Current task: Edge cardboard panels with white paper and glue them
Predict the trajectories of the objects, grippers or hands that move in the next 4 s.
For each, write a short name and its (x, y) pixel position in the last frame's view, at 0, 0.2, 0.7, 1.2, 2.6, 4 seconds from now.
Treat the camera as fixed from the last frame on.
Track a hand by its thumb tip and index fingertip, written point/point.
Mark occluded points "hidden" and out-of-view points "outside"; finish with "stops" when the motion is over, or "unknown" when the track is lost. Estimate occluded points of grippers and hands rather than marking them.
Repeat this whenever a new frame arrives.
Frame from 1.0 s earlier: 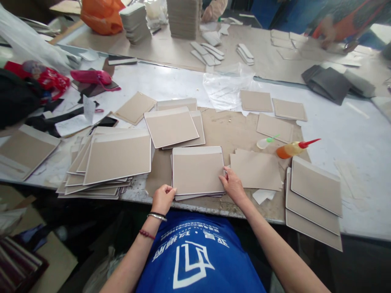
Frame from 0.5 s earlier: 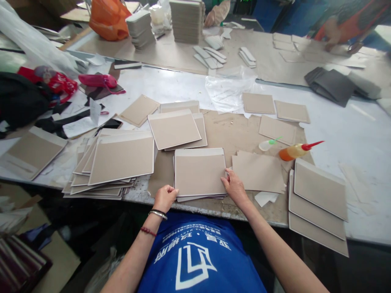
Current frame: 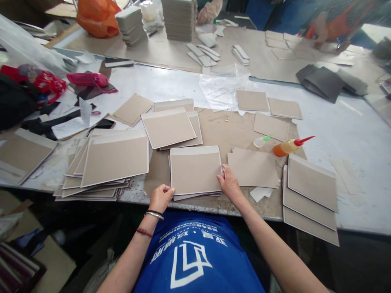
white-edged tan cardboard panel: (196, 171) (196, 171) (197, 171) (195, 171) (196, 172) (206, 172)
left hand: (174, 188)/(171, 193) (174, 189)/(171, 193) (172, 189)/(171, 183) (169, 191)/(184, 183) (173, 184)/(173, 176) (199, 181)/(194, 177)
right hand: (219, 176)/(221, 166) (220, 176)/(220, 166) (219, 176)/(220, 167) (220, 176)/(219, 167) (226, 179)/(221, 169) (240, 179)/(236, 179)

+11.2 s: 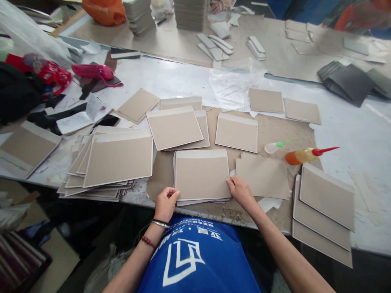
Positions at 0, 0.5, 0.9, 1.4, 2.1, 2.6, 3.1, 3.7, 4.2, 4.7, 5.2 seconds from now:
left hand: (180, 192)/(178, 195) (181, 192)/(178, 195) (181, 192)/(178, 195) (181, 192)/(178, 195) (180, 192)/(178, 195) (180, 192)/(178, 195) (180, 192)/(178, 195) (181, 193)/(178, 195) (180, 193)/(178, 196) (180, 193)/(175, 194) (177, 196)/(194, 188)

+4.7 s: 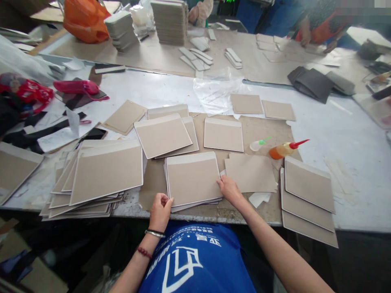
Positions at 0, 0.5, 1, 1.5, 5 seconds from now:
thin tan sheet: (194, 181) (194, 181) (195, 181) (195, 182) (306, 175)
left hand: (172, 198)/(168, 200) (170, 202)/(186, 192) (174, 201)/(188, 193) (176, 200)/(188, 190) unknown
right hand: (219, 181)/(220, 183) (219, 181)/(219, 183) (219, 178)/(221, 180) (191, 180)/(192, 164) unknown

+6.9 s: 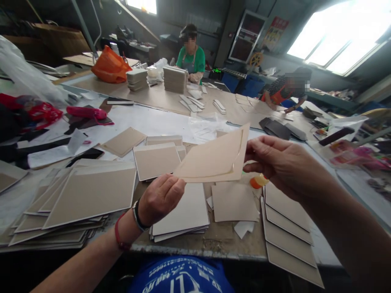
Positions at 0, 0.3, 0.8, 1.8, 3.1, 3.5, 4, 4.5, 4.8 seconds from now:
thin tan sheet: (217, 158) (205, 130) (185, 163) (182, 203) (181, 207) stops
left hand: (182, 188)/(187, 186) (180, 179)/(179, 179) (190, 197)/(187, 203) (158, 222)/(156, 226) (157, 225)/(155, 232) stops
right hand: (249, 144)/(248, 153) (221, 180)/(219, 189) (216, 187)/(218, 196) (206, 204)/(211, 208) (205, 208)/(207, 211) stops

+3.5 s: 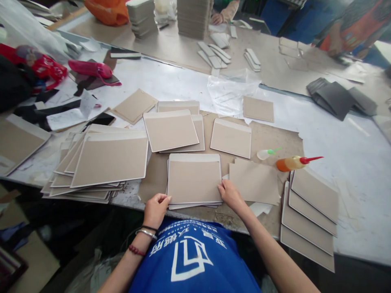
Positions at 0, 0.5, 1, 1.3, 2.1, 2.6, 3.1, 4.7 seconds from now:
left hand: (171, 197)/(169, 201) (171, 196)/(169, 201) (170, 196)/(168, 201) (171, 196)/(168, 201) (170, 196)/(166, 192) (166, 198)/(185, 194) (179, 197)/(185, 194) (177, 188)/(169, 177)
right hand: (220, 186)/(221, 189) (219, 186)/(220, 189) (220, 186)/(220, 188) (219, 186)/(219, 188) (219, 186)/(220, 188) (220, 186)/(219, 188) (221, 186)/(221, 188) (214, 172)/(220, 165)

